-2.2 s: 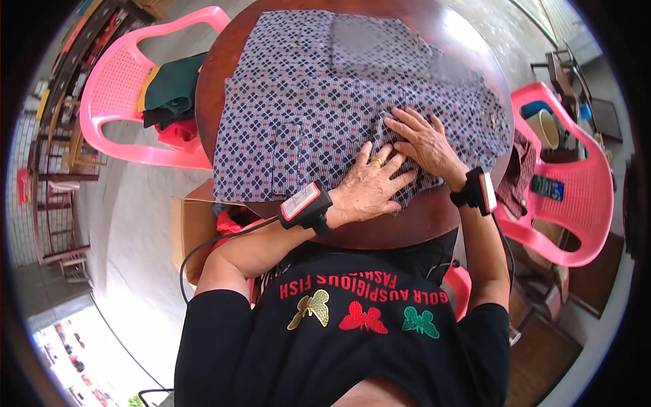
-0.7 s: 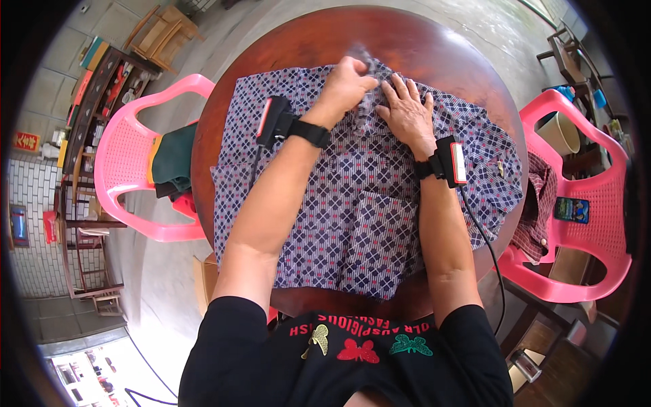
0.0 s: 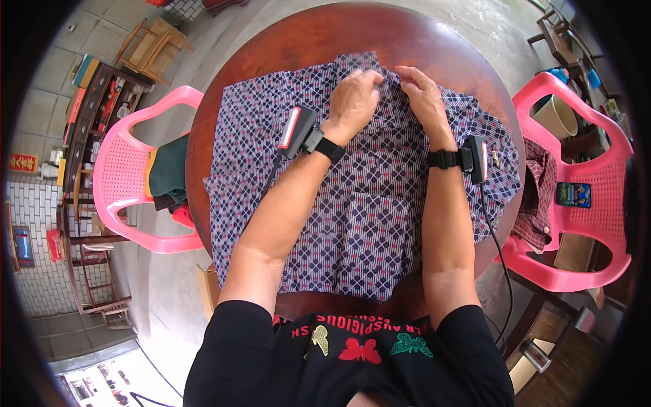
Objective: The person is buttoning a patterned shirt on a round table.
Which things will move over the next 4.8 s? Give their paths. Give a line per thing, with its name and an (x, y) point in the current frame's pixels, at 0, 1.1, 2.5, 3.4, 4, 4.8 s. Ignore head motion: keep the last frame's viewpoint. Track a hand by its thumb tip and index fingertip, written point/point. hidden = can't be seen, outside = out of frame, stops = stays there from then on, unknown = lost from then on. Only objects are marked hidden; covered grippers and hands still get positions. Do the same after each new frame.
blue patterned shirt: (361, 168) (345, 166) (317, 190) (322, 180) (319, 181) (334, 169)
left hand: (377, 91)/(375, 78) (364, 78)/(346, 52) (231, 243)/(215, 231) (264, 170)/(255, 147) (267, 196)/(270, 192) (263, 145)/(253, 126)
right hand: (404, 81)/(398, 68) (395, 59)/(396, 30) (380, 261)/(372, 227) (386, 199)/(384, 168) (400, 195)/(391, 172) (449, 205)/(464, 180)

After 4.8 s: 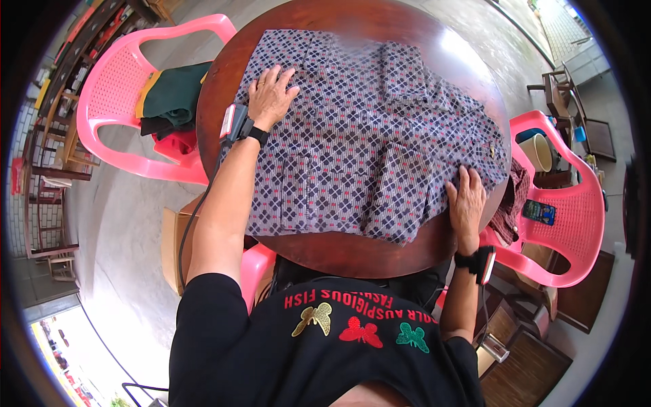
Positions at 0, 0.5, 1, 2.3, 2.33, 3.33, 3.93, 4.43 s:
blue patterned shirt: (361, 127) (362, 130) (366, 132) (370, 127) (367, 125) (374, 126) (369, 128) (369, 135)
left hand: (295, 89)/(290, 69) (303, 130)/(284, 118) (306, 95)/(295, 74) (275, 203)/(271, 163) (275, 206)/(270, 166) (384, 209)/(395, 173) (327, 259)/(363, 222) (267, 244)/(285, 209)
right hand: (449, 183)/(464, 167) (473, 116)/(484, 99) (428, 180)/(447, 151) (448, 204)/(453, 174) (448, 204)/(453, 174) (391, 259)/(384, 218) (442, 250)/(434, 216) (475, 258)/(467, 228)

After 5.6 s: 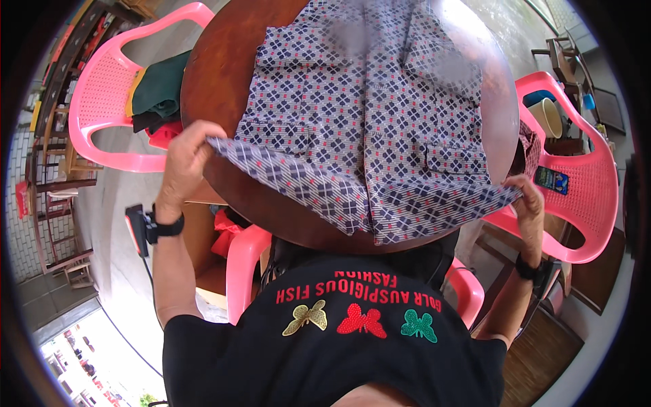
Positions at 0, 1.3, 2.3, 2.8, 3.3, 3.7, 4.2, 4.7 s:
blue patterned shirt: (364, 112) (378, 51) (375, 90) stops
left hand: (211, 146)/(220, 136) (348, 58)/(341, 33) (391, 148)/(394, 116) (342, 118)/(341, 86) (288, 94)/(280, 76) (372, 156)/(377, 117) (371, 164)/(378, 123) (312, 108)/(297, 77)
right hand: (507, 199)/(506, 188) (436, 72)/(441, 54) (371, 117)/(365, 90) (453, 114)/(459, 93) (478, 120)/(482, 103) (394, 146)/(400, 107) (429, 133)/(437, 103) (467, 138)/(478, 115)

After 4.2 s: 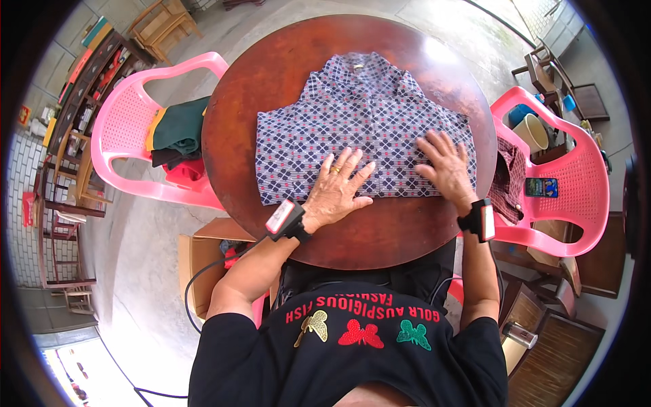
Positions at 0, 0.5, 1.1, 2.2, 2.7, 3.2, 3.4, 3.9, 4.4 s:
blue patterned shirt: (364, 134) (366, 136) (361, 143) (365, 143) (366, 136) (389, 132) (384, 132) stops
left hand: (367, 200)/(371, 163) (314, 153)/(301, 127) (331, 127)/(327, 103) (354, 161)/(352, 133) (387, 175)/(385, 148) (400, 122)/(403, 107) (350, 104)/(346, 87) (337, 112)/(329, 95) (357, 99)/(354, 79)
right hand: (417, 168)/(421, 141) (452, 167)/(460, 145) (405, 238)/(407, 203) (410, 171)/(421, 148) (423, 184)/(438, 182) (430, 171)/(445, 145) (430, 172)/(441, 145) (451, 143)/(456, 124) (445, 126)/(449, 106)

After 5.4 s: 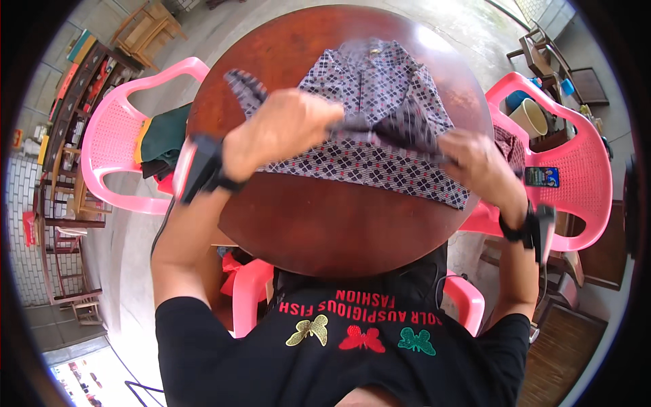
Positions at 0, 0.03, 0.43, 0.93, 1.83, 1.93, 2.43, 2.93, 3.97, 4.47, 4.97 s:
blue patterned shirt: (366, 127) (367, 129) (359, 171) (358, 165) (363, 176) (362, 180) (371, 186) (381, 195) (373, 190) stops
left hand: (328, 120)/(329, 111) (322, 144)/(324, 139) (317, 276)/(330, 263) (350, 141)/(342, 111) (349, 140)/(337, 108) (355, 143)/(340, 108) (411, 238)/(427, 200) (361, 301)/(382, 277) (344, 252)/(352, 238) stops
right hand: (448, 156)/(448, 144) (448, 180)/(445, 169) (402, 291)/(391, 275) (424, 156)/(429, 128) (423, 151)/(425, 121) (436, 176)/(439, 144) (443, 239)/(457, 208) (438, 248)/(448, 215) (455, 260)/(478, 231) (453, 274)/(469, 234) (454, 276)/(458, 243)

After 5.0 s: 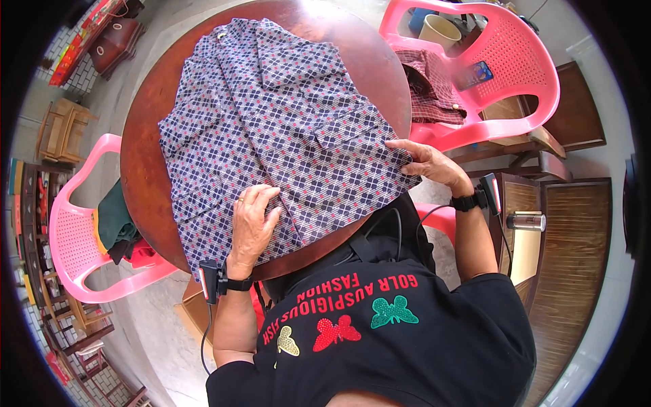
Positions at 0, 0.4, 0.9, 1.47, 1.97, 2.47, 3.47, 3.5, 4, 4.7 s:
blue patterned shirt: (270, 137) (269, 143) (268, 145) (260, 154) (251, 155) (258, 149) (260, 138) (260, 136) (260, 144) (260, 143)
left hand: (277, 210)/(276, 190) (281, 208)/(279, 196) (299, 225)/(292, 206) (295, 209)/(292, 194) (296, 206)/(295, 192) (295, 207)/(291, 192) (232, 90)/(227, 80) (234, 90)/(229, 80) (248, 89)/(234, 78) (255, 89)/(239, 78)
right hand: (405, 174)/(387, 142) (415, 173)/(396, 152) (414, 177)/(397, 155) (423, 169)/(406, 144) (322, 125)/(297, 103) (290, 87)/(284, 64) (259, 74)/(251, 63) (259, 70)/(250, 61) (241, 53)/(231, 44) (241, 44)/(237, 32)

